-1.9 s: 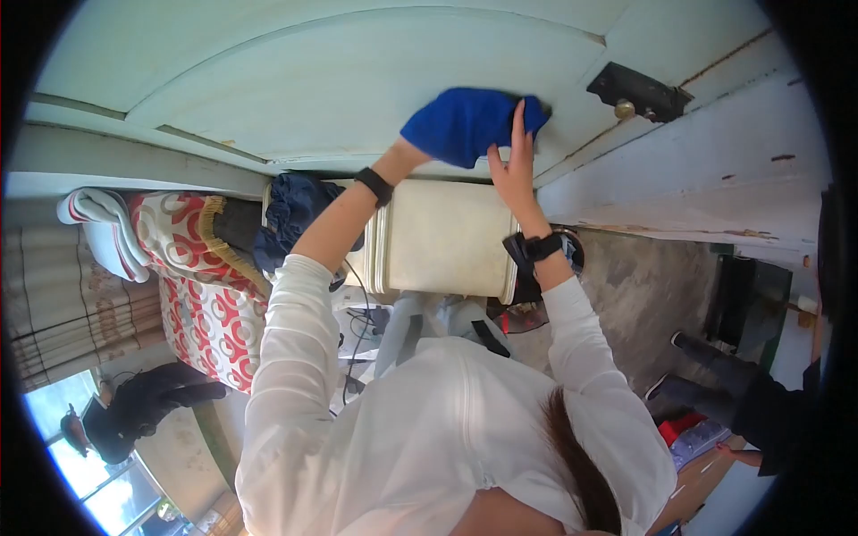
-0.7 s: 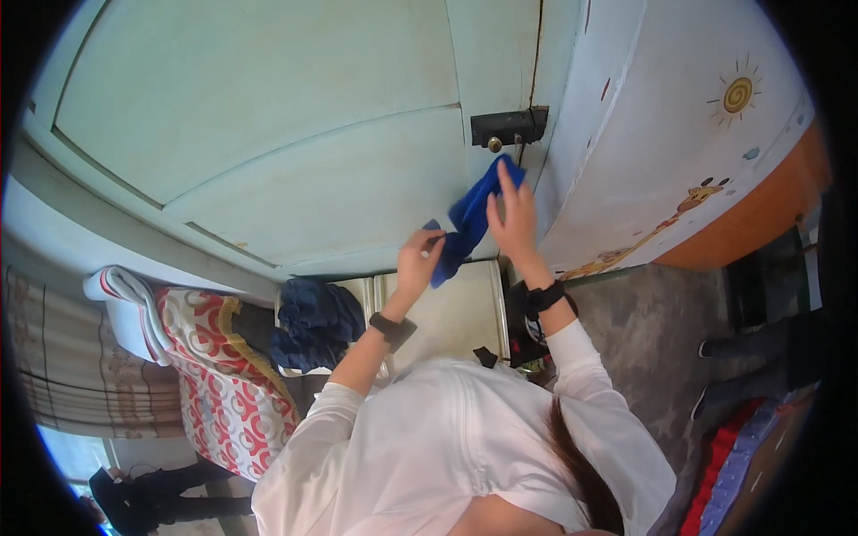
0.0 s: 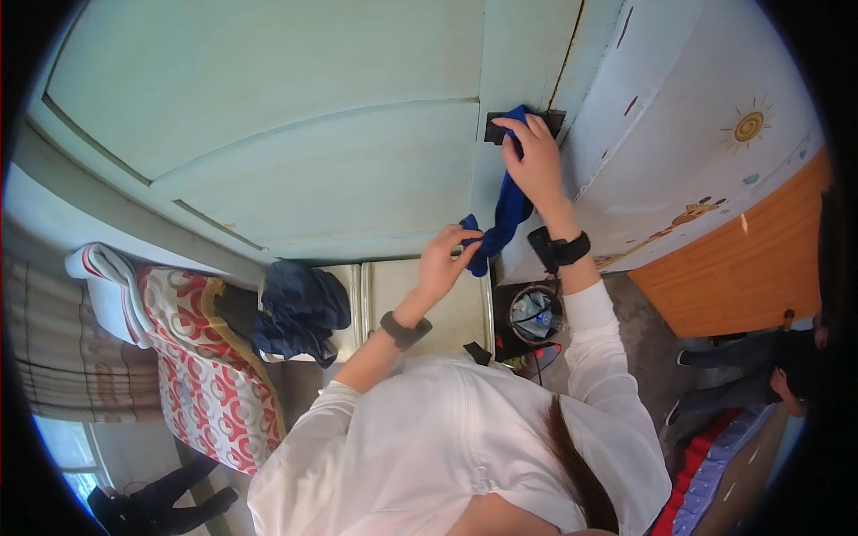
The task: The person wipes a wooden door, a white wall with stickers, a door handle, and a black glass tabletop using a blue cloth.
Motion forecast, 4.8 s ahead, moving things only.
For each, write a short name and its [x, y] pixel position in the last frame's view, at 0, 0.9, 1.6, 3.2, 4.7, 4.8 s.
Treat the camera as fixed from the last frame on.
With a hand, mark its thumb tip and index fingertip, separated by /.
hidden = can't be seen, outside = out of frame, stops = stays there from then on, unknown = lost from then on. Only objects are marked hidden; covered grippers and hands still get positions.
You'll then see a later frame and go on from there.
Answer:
blue cloth: [511, 204] [510, 153] [489, 178] outside [105, 40] [114, 31]
left hand: [475, 246]/[476, 234] [504, 153]/[509, 133] [454, 196]/[448, 172] unknown
right hand: [511, 140]/[506, 124] [524, 151]/[520, 125] [510, 173]/[519, 138] unknown

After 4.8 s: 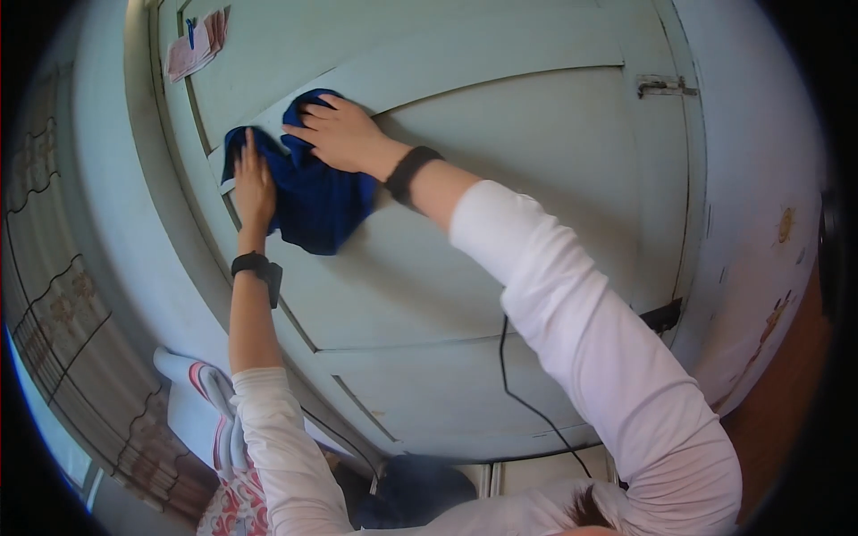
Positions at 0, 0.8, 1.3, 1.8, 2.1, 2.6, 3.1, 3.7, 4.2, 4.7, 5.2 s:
blue cloth: [311, 188] [583, 191] [537, 339] [465, 288] [409, 346] [500, 360] [526, 370] [517, 426] [547, 424] [552, 496] [555, 495]
left hand: [261, 159]/[247, 132] [537, 163]/[554, 124] [516, 347]/[526, 320] [386, 242]/[366, 202] [390, 344]/[367, 311] [486, 370]/[480, 335] [500, 374]/[513, 358] [481, 443]/[492, 424] [501, 440]/[516, 426] [482, 518]/[482, 514] [494, 501]/[489, 497]
right hand: [308, 152]/[282, 129] [573, 132]/[562, 91] [544, 333]/[534, 302] [421, 239]/[407, 194] [409, 340]/[383, 317] [516, 363]/[494, 343] [545, 369]/[526, 347] [560, 414]/[548, 409] [586, 413]/[576, 394] [610, 498]/[615, 498] [619, 466]/[619, 467]

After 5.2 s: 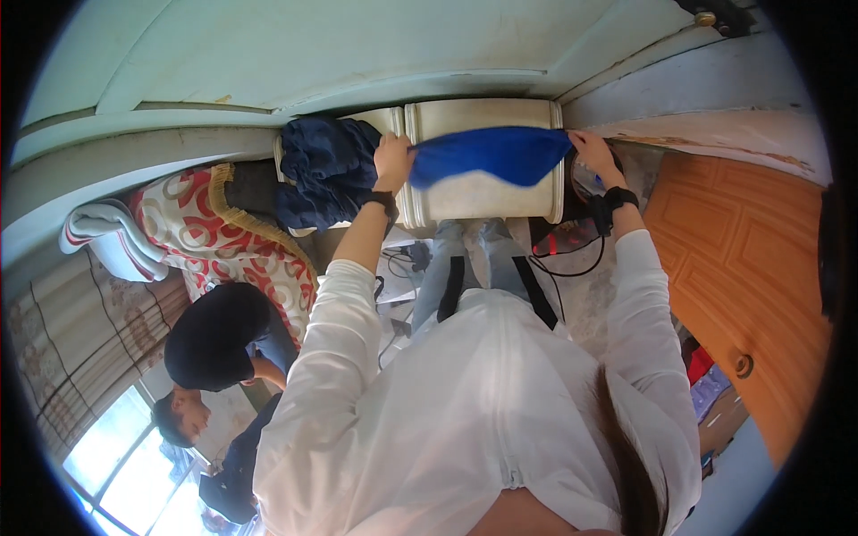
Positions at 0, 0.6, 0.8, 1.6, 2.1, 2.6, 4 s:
blue cloth: [489, 154] [499, 195] [505, 220] [492, 200] [510, 205] [506, 246] [714, 338]
left hand: [415, 157]/[409, 152] [447, 242]/[443, 234] [446, 232]/[439, 226] [443, 253]/[433, 244] [443, 216]/[436, 214] [435, 255]/[429, 254] [687, 317]/[685, 314]
right hand: [569, 139]/[568, 138] [563, 203]/[554, 198] [569, 198]/[561, 193] [557, 234]/[551, 230] [565, 203]/[561, 194] [568, 260]/[562, 247] [723, 342]/[743, 343]

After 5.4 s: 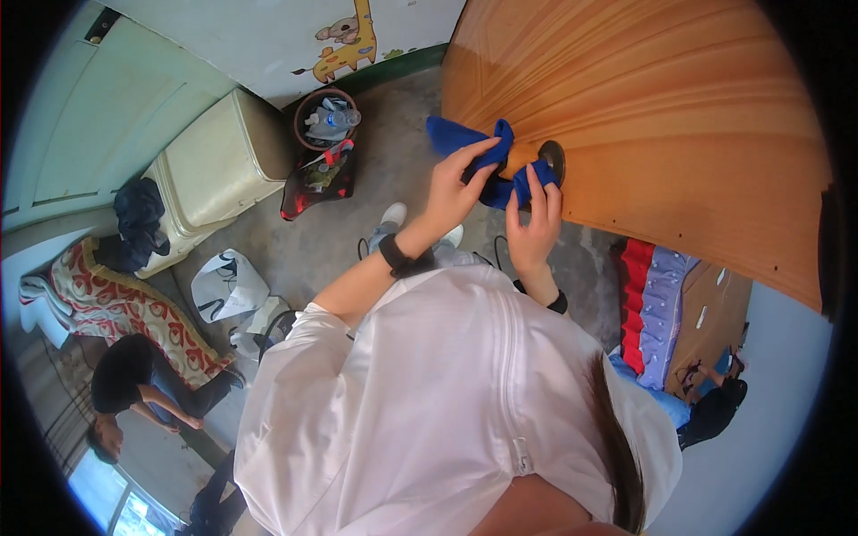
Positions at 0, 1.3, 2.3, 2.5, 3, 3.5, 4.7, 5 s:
blue cloth: [493, 163] [535, 167] [544, 187] [518, 177] [457, 56] outside outside outside
left hand: [491, 169]/[494, 144] [516, 155]/[517, 141] [502, 176]/[504, 165] [477, 158]/[477, 144] [418, 88]/[421, 79] [391, 4]/[388, 11] [375, 6]/[369, 16] [356, 7]/[354, 10]
right hand: [516, 196]/[529, 170] [548, 177]/[559, 154] [576, 192]/[586, 174] [547, 182]/[559, 160] [467, 48]/[486, 12] outside outside outside

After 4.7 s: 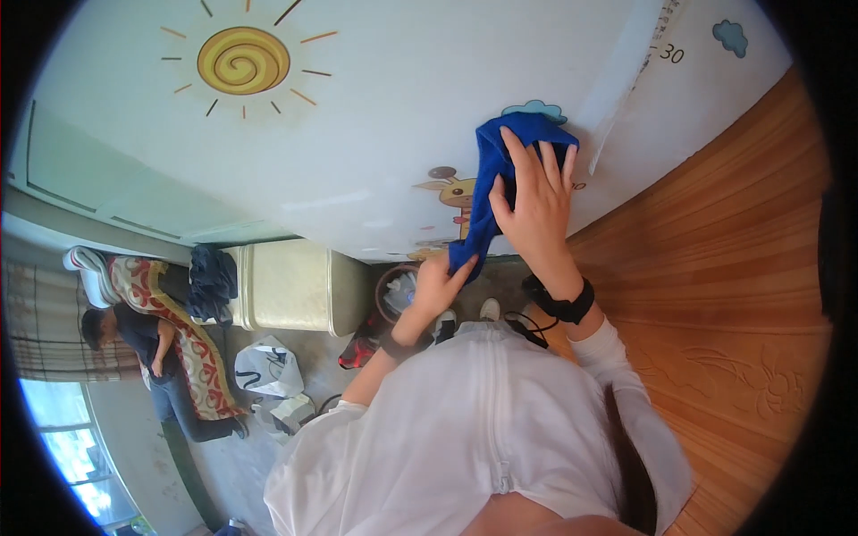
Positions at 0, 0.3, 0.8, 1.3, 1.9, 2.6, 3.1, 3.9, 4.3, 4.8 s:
blue cloth: [496, 181] [502, 198] [462, 209] [470, 227] [461, 215] [474, 221] [471, 227] [469, 228] [504, 201] [495, 212]
left hand: [472, 261]/[464, 263] [454, 253]/[452, 250] [456, 242]/[454, 223] [462, 226]/[458, 217] [461, 232]/[456, 224] [460, 235]/[463, 233] [467, 195]/[469, 203] [463, 207]/[459, 206] [501, 198]/[491, 199] [493, 199]/[487, 188]
right hand: [510, 180]/[508, 135] [519, 203]/[526, 164] [480, 229]/[473, 197] [482, 237]/[474, 204] [470, 230]/[462, 196] [478, 233]/[504, 195] [479, 211]/[486, 195] [472, 203]/[480, 199] [508, 190]/[516, 192] [503, 188]/[509, 191]

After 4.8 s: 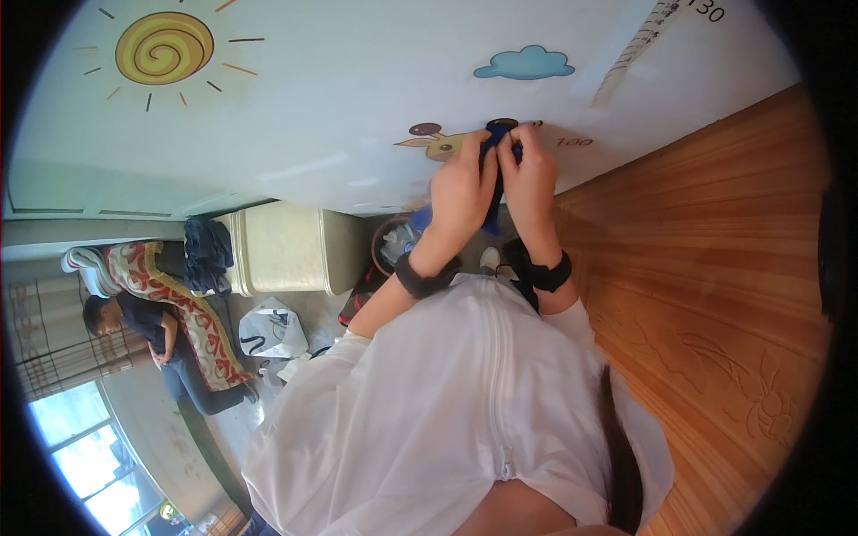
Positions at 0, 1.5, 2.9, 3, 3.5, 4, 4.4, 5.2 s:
blue cloth: [493, 167] [467, 189] [465, 186] [470, 182] [474, 169] [480, 186] [476, 181] [482, 169]
left hand: [491, 154]/[484, 141] [458, 173]/[457, 160] [458, 166]/[456, 160] [462, 160]/[461, 152] [471, 164]/[470, 155] [476, 169]/[473, 158] [473, 168]/[471, 160] [478, 162]/[473, 154]
right hand: [502, 142]/[508, 145] [471, 164]/[476, 164] [464, 159]/[471, 162] [469, 151]/[476, 153] [481, 149]/[487, 153] [485, 156]/[490, 159] [484, 158]/[490, 162] [486, 150]/[491, 154]

